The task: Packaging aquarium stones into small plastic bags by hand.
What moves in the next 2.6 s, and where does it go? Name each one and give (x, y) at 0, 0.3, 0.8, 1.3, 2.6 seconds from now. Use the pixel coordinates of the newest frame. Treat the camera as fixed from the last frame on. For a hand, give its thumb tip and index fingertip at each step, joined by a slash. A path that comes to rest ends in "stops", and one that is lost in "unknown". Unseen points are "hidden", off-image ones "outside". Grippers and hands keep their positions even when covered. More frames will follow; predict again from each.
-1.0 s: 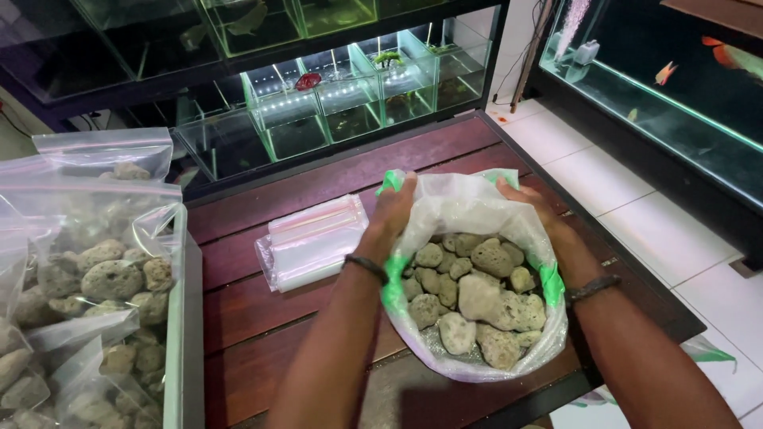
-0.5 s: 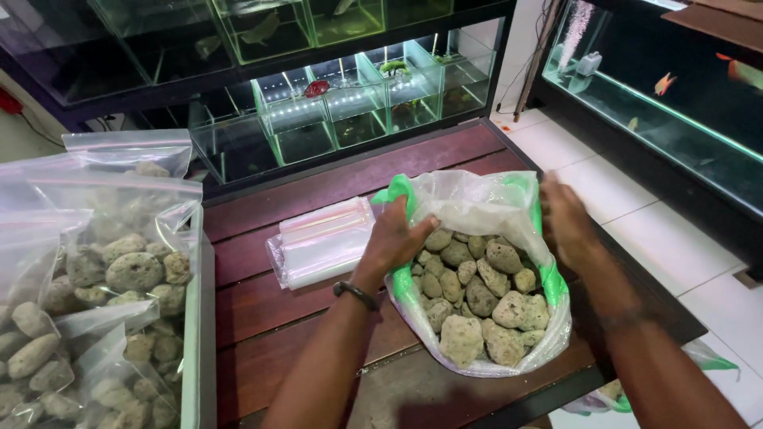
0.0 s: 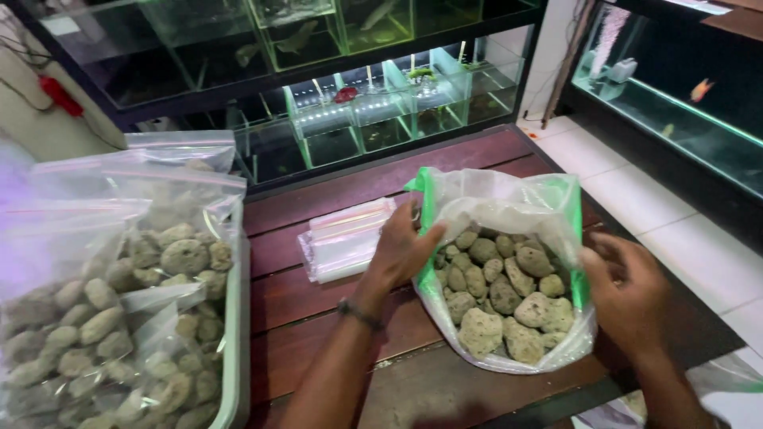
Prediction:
left hand: (444, 225)/(430, 209) (340, 250)/(325, 240) (342, 253)/(329, 245) (327, 253)/(309, 228) (353, 269)/(350, 268)
right hand: (587, 254)/(595, 238) (479, 388)/(472, 383) (428, 373)/(431, 343) (428, 372)/(432, 346) (407, 376)/(411, 344)

